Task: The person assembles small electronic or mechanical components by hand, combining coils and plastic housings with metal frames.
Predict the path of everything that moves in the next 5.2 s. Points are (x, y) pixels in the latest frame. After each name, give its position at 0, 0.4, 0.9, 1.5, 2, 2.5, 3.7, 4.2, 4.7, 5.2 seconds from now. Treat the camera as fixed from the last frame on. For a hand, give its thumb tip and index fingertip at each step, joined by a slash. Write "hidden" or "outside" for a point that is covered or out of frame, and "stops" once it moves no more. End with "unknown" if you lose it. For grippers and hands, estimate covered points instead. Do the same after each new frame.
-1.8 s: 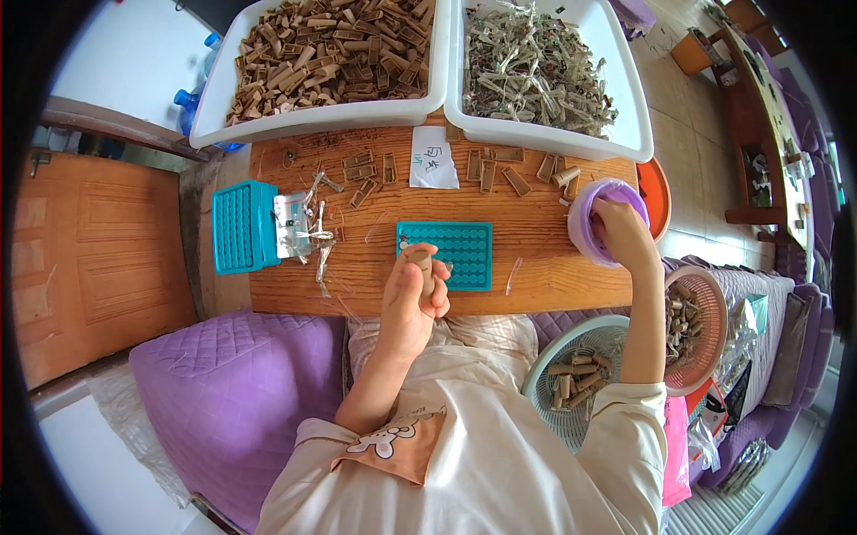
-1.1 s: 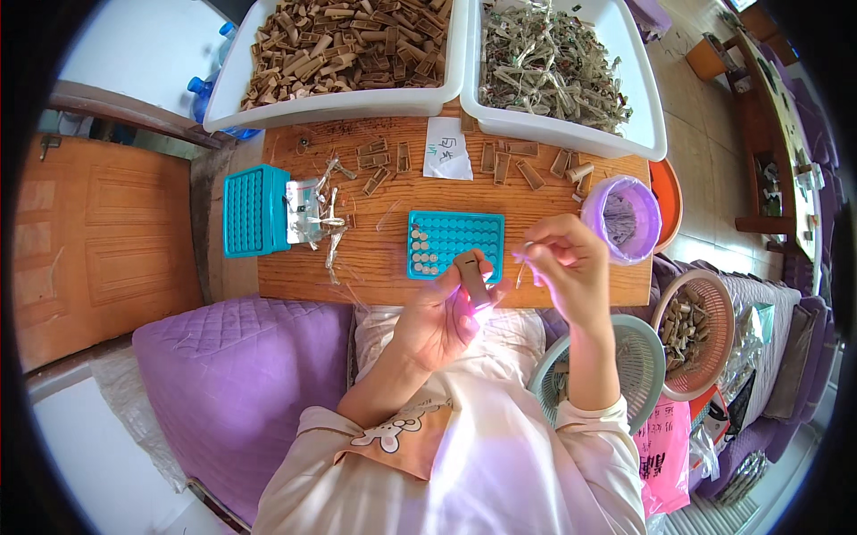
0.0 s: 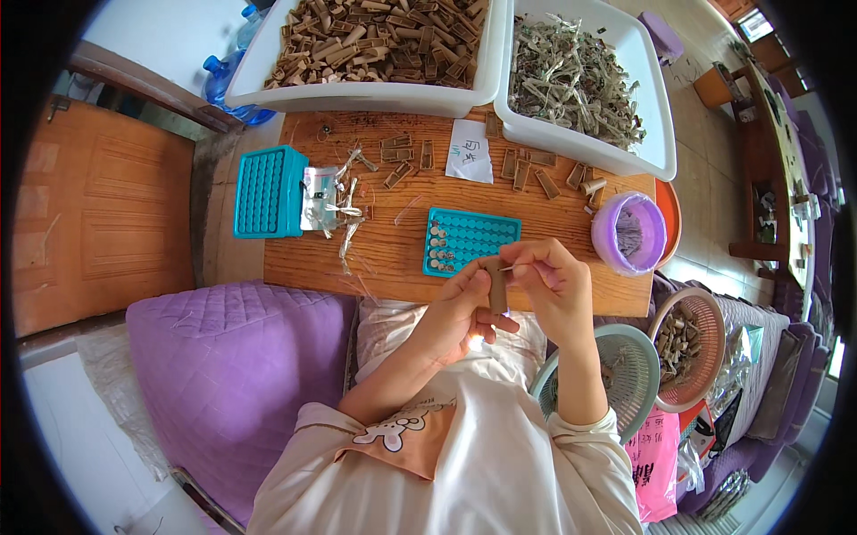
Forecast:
brown cork-shaped light unit: (495, 285) (487, 288) (499, 298) (503, 281) (516, 296) (612, 327) hidden hidden hidden hidden
brown plastic housing half: (426, 154) (426, 154) (426, 154) (426, 154) (426, 154) (426, 154) (425, 215) (396, 238) (395, 243) (400, 250)
silver wire bundle with spring contact: hidden hidden hidden hidden hidden hidden hidden (668, 7) (651, 49) (616, 119)
left hand: (475, 266)/(503, 263) (473, 269)/(500, 265) (494, 277)/(514, 272) (500, 305)/(505, 285) (524, 325)/(485, 304) (496, 238)/(481, 223) (427, 218)/(436, 199) (399, 242)/(407, 224) (394, 247)/(401, 231) (404, 254)/(410, 237)
right hand: (516, 266)/(518, 263) (506, 275)/(509, 271) (523, 286)/(525, 278) (544, 265)/(495, 279) (565, 282)/(533, 268) (619, 321)/(615, 311) (613, 69)/(618, 75) (711, 1)/(708, 2) unknown

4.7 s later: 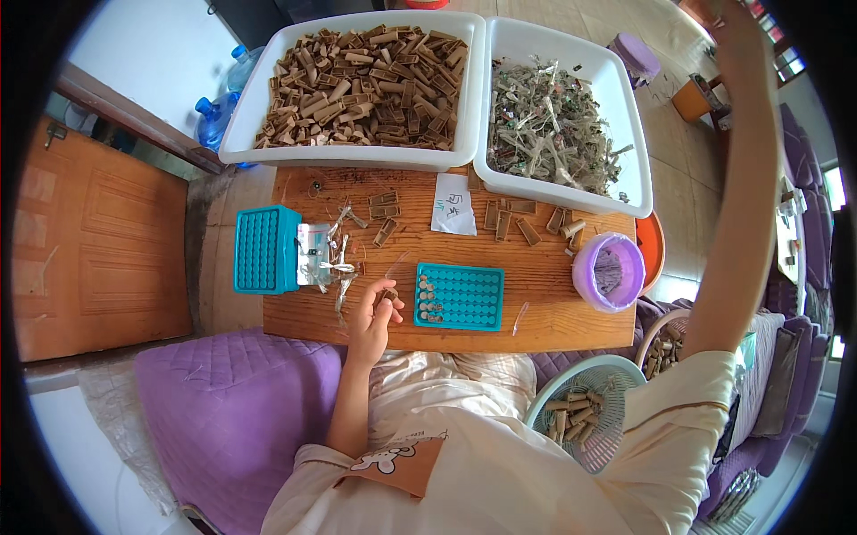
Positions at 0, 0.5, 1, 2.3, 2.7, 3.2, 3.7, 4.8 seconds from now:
brown plastic housing half: (386, 297) (391, 303) (430, 331) (485, 361) (478, 360) (478, 356) (462, 327) (460, 318)
silver wire bundle with spring contact: (620, 91) (585, 172) (526, 279) (514, 351) (505, 355) (505, 354) (489, 335) (473, 327)
left hand: (385, 301)/(391, 285) (395, 306)/(400, 290) (445, 343)/(445, 316) (514, 370)/(508, 336) (508, 369)/(496, 347) (507, 368)/(492, 344) (454, 324)/(472, 300) (453, 321)/(459, 292)

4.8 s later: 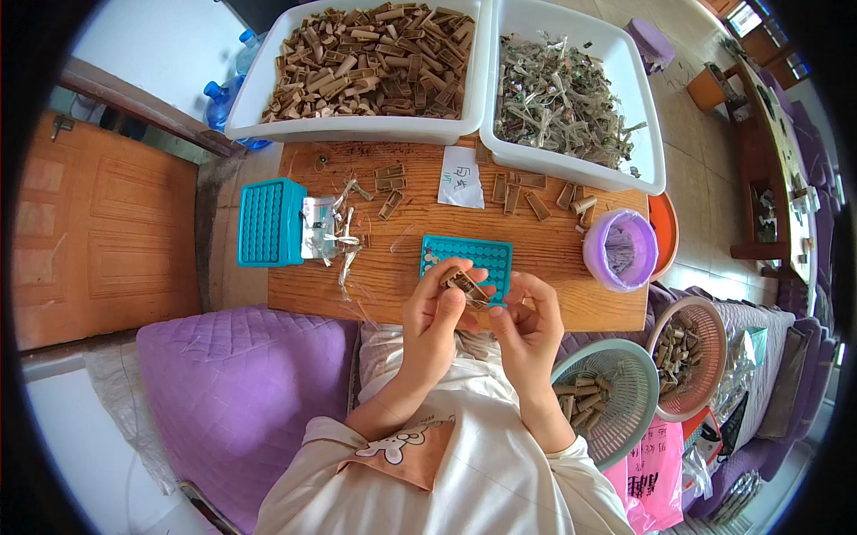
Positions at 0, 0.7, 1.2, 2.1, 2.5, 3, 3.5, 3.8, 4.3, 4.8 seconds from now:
brown plastic housing half: (465, 286) (451, 281) (448, 284) (403, 291) (418, 301) (410, 307) (427, 309) (439, 314) (418, 318) (409, 312)
silver button battery: hidden hidden hidden (447, 280) (417, 289) hidden hidden hidden hidden hidden
silver button battery: hidden hidden hidden hidden hidden (447, 294) (433, 308) (444, 315) (418, 303) hidden
left hand: (459, 290)/(467, 262) (432, 277)/(444, 251) (449, 292)/(446, 262) (396, 285)/(404, 267) (420, 299)/(422, 278) (407, 298)/(415, 285) (428, 317)/(432, 293) (438, 324)/(440, 297) (418, 307)/(428, 296) (409, 302)/(418, 290)
right hand: (493, 309)/(509, 280) (471, 305)/(473, 272) (453, 290)/(457, 252) (452, 281)/(451, 272) (432, 300)/(426, 289) (453, 295)/(456, 285) (439, 312)/(439, 304) (447, 316)/(450, 309) (434, 321)/(427, 301) (449, 259)/(450, 252)

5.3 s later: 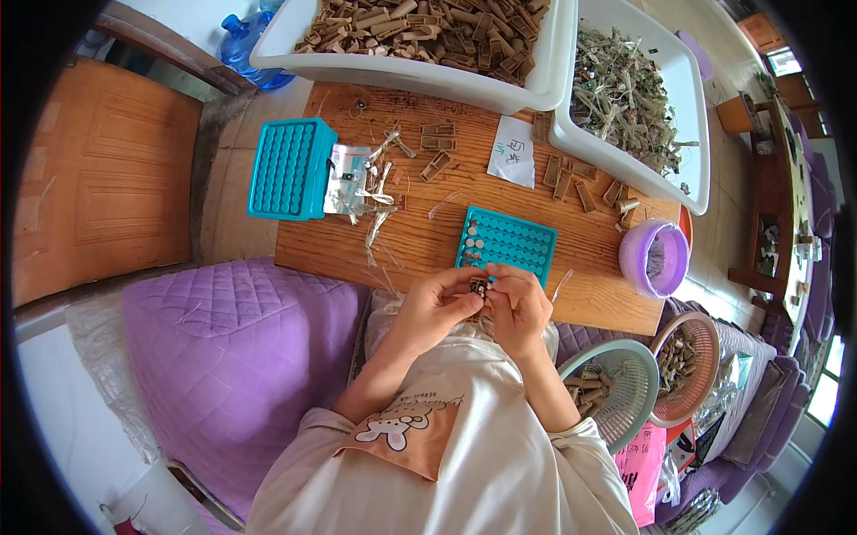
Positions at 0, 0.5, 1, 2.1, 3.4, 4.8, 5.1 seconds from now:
brown plastic housing half: (479, 290) (501, 291) (516, 331) (540, 263) (529, 302) (513, 286) (508, 287)
silver wire bundle with spring contact: hidden hidden (504, 301) hidden (520, 235) (535, 307) (529, 308)
silver button battery: (489, 285) (508, 293) hidden hidden hidden hidden hidden
brown plastic housing cover: (585, 195) (585, 195) (585, 195) (571, 272) (535, 294) (518, 284) (513, 285)
left hand: (478, 298)/(485, 274) (502, 305)/(506, 278) (516, 336)/(523, 317) (538, 267)/(537, 236) (549, 314)/(549, 271) (510, 266)/(528, 271) (507, 269)/(523, 274)
right hand: (490, 286)/(498, 284) (506, 294)/(517, 293) (527, 331)/(535, 299) (570, 288)/(585, 264) (509, 311)/(525, 277) (656, 248)/(655, 239) (662, 248)/(658, 241)

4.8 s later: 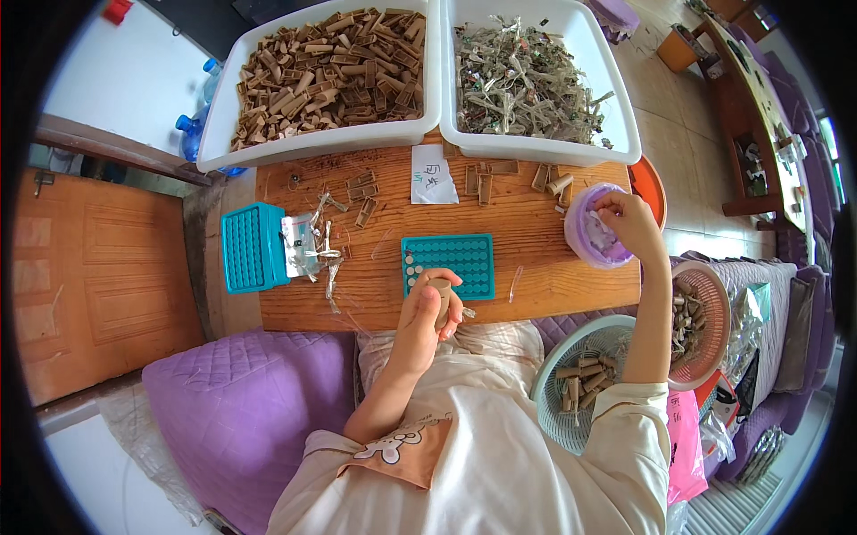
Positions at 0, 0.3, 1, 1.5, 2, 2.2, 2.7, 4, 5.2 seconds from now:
brown plastic housing half: (439, 300) (436, 302) (454, 298) (461, 310) (462, 308) (467, 305) (468, 304) (466, 308) (540, 312)
silver wire bundle with spring contact: (467, 313) (463, 315) (463, 347) (474, 347) (486, 347) (482, 341) hidden hidden (488, 342)
brown plastic housing cover: (439, 297) (436, 299) (453, 298) (459, 310) (461, 309) (466, 306) (466, 305) (463, 308) (537, 314)
small clear plastic tab: hidden (600, 212) (611, 221) (601, 224) (471, 284) (475, 281) (472, 284) hidden hidden
left hand: (425, 283)/(456, 281) (424, 286)/(453, 285) (440, 293)/(460, 278) (436, 294)/(469, 286) (436, 288)/(474, 284) (440, 290)/(475, 282) (444, 286)/(476, 282) (450, 289)/(475, 290) (477, 280)/(489, 262)
right hand: (605, 215)/(602, 207) (612, 213)/(606, 207) (617, 227)/(613, 212) (601, 227)/(601, 219) (484, 281)/(483, 276) (486, 281)/(486, 277) (484, 283)/(482, 282) (480, 290)/(477, 284) (566, 306)/(559, 292)

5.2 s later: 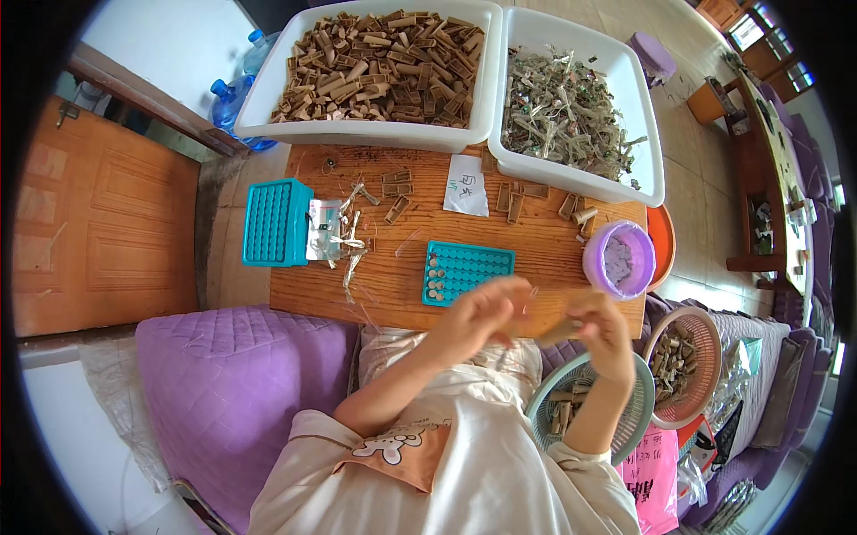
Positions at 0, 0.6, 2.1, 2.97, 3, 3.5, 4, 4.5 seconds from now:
brown plastic housing half: (396, 209) hidden (356, 324) (368, 308) (370, 311) (365, 305) (357, 270) (362, 262)
silver wire bundle with spring contact: hidden hidden (411, 324) (420, 327) (417, 328) (389, 319) (364, 270) (366, 261)
left hand: (506, 292)/(517, 277) (406, 195)/(395, 185) (398, 351)/(404, 300) (369, 324)/(391, 289) (373, 333)/(388, 292) (375, 346)/(378, 286) (337, 270)/(364, 231) (349, 254)/(368, 227)
right hand: (584, 329)/(578, 316) (658, 269)/(658, 258) (427, 327)/(417, 302) (410, 344)/(433, 324) (406, 342)/(429, 324) (392, 340)/(396, 317) (391, 302)/(403, 257) (388, 301)/(392, 249)

